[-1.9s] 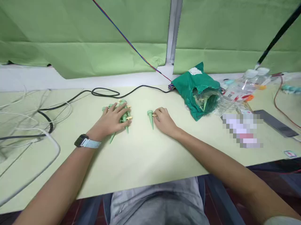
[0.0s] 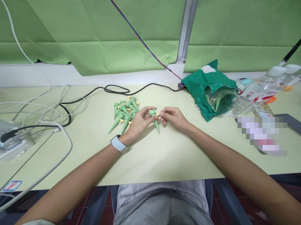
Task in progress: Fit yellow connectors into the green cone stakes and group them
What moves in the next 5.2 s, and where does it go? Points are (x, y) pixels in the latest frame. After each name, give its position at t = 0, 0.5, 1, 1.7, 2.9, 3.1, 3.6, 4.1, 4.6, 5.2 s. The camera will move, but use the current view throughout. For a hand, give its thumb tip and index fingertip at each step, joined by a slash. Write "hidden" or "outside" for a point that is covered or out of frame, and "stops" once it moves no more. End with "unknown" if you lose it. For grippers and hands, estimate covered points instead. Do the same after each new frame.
small yellow connector tip: hidden hidden hidden hidden hidden (160, 115) (160, 116) (174, 105) (181, 99) (179, 99)
left hand: (159, 116)/(157, 109) (158, 116)/(158, 112) (160, 118)/(159, 115) (161, 117)/(159, 118) (161, 119)/(160, 119) (160, 118)/(159, 119) (160, 119)/(159, 120) (159, 118)/(157, 118) (159, 119)/(156, 119) (160, 121)/(159, 119)
right hand: (160, 114)/(161, 117) (158, 115)/(160, 119) (159, 120)/(159, 119) (159, 116)/(161, 115) (158, 118)/(159, 117) (159, 117)/(160, 115) (158, 117)/(158, 116) (174, 107)/(174, 106) (181, 99)/(182, 99) (163, 115)/(161, 116)

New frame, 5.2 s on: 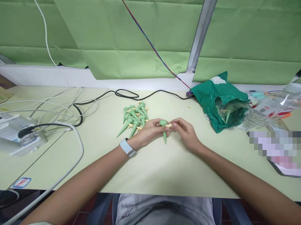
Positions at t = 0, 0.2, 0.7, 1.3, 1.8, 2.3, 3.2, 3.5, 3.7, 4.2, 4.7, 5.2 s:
green cone stake: (164, 130) (165, 131) (168, 130) (169, 129) (169, 129) (165, 124) (166, 129) (165, 128) (162, 123) (163, 118) (164, 101) (165, 100)
yellow cross connector: (169, 126) (169, 127) (173, 126) (174, 125) (174, 126) (182, 119) (188, 112) stops
left hand: (171, 128)/(170, 126) (172, 130)/(170, 125) (172, 127)/(173, 127) (173, 126)/(176, 125) (172, 126)/(172, 128) (168, 122)/(169, 120) (169, 124)/(167, 127) (169, 124)/(167, 124) (166, 122)/(163, 120) (165, 124)/(161, 114) (162, 125)/(163, 122) (157, 126)/(161, 130)
right hand: (174, 122)/(171, 123) (169, 127)/(170, 129) (170, 128)/(172, 127) (171, 126)/(173, 126) (172, 126)/(173, 126) (179, 120)/(180, 120) (190, 115)/(189, 115) (184, 116)/(184, 119) (167, 130)/(168, 127) (168, 122)/(167, 122) (168, 103)/(168, 98) (142, 110)/(146, 108)

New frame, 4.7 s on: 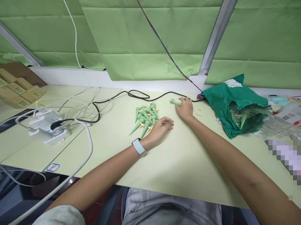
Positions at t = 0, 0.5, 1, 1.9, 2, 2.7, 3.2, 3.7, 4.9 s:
green cone stake: hidden (155, 113) (170, 112) (173, 131) stops
left hand: (173, 126)/(174, 123) (169, 126)/(173, 130) (165, 117)/(163, 112) (180, 128)/(180, 122) (180, 128)/(181, 122) (180, 131)/(183, 122) (181, 130)/(183, 122) (180, 129)/(182, 122) (179, 127)/(179, 121)
right hand: (178, 104)/(179, 100) (153, 110)/(156, 109) (168, 109)/(172, 112) (180, 126)/(179, 128) (180, 127)/(179, 129) (180, 130)/(179, 130) (180, 126)/(180, 128) (178, 129)/(177, 129) (181, 127)/(181, 125)

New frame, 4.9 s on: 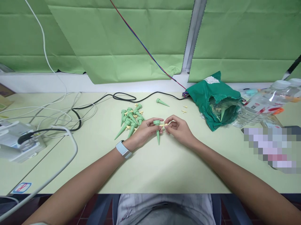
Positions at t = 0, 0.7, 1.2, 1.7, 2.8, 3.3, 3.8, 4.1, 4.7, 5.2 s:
green cone stake: (158, 131) (158, 132) (159, 133) (162, 130) (152, 120) (156, 125) (156, 124) (160, 123) (158, 107) (158, 106)
small yellow connector tip: (166, 124) (187, 108) stops
yellow cross connector: (162, 126) (162, 126) (164, 128) (164, 127) (189, 108) (189, 113) stops
left hand: (163, 127)/(164, 121) (163, 128)/(164, 122) (166, 129)/(166, 121) (165, 126)/(163, 122) (154, 115)/(152, 113) (158, 118)/(159, 119) (158, 117)/(159, 119) (160, 120)/(156, 116) (159, 127)/(159, 121) (162, 133)/(164, 128)
right hand: (165, 126)/(166, 125) (186, 108)/(187, 108) (170, 119)/(168, 121) (164, 125)/(165, 127) (191, 109)/(191, 111) (191, 111)/(190, 115) (192, 110)/(192, 113) (169, 123)/(168, 122) (163, 109)/(163, 109) (150, 107)/(146, 104)

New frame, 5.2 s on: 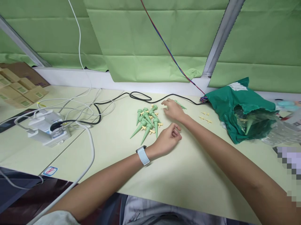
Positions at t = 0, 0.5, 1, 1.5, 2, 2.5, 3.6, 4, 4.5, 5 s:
green cone stake: (153, 109) (154, 108) (177, 118) (178, 130) (175, 129) (176, 130) stops
yellow cross connector: hidden hidden (183, 119) (181, 127) (178, 126) (179, 128) stops
left hand: (179, 138)/(181, 132) (178, 138)/(182, 132) (176, 129)/(178, 126) (181, 127)/(178, 123) (177, 129)/(175, 121) (182, 128)/(177, 121) stops
right hand: (166, 108)/(162, 105) (160, 103)/(156, 105) (182, 119)/(180, 119) (180, 130)/(180, 127) (181, 126)/(180, 132) (181, 126)/(178, 134) (182, 127)/(182, 134) (180, 130)/(180, 128) (183, 124)/(181, 132) (181, 128)/(181, 129)

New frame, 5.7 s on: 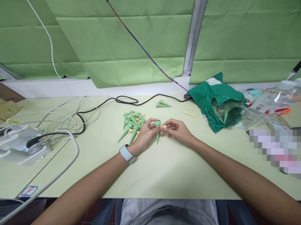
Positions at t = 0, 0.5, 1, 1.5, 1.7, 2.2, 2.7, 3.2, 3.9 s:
small yellow connector tip: (166, 126) (173, 119) (195, 110) (194, 110) (194, 110) (194, 109) (194, 109) (194, 109) hidden
yellow cross connector: (163, 127) (163, 127) (163, 128) (163, 128) (163, 128) (160, 125) (164, 127) (166, 126) (186, 115)
left hand: (164, 127)/(160, 121) (163, 126)/(159, 121) (163, 126)/(159, 122) (163, 126)/(160, 121) (163, 126)/(159, 121) (163, 123)/(161, 120) (164, 125)/(161, 122) (165, 125)/(161, 125) (160, 122)/(155, 123)
right hand: (163, 129)/(163, 128) (173, 120)/(174, 119) (197, 111)/(197, 110) (197, 112)/(195, 111) (197, 111)/(195, 110) (160, 126)/(161, 128) (163, 126)/(164, 127) (165, 126)/(166, 127) (190, 116)/(189, 118)

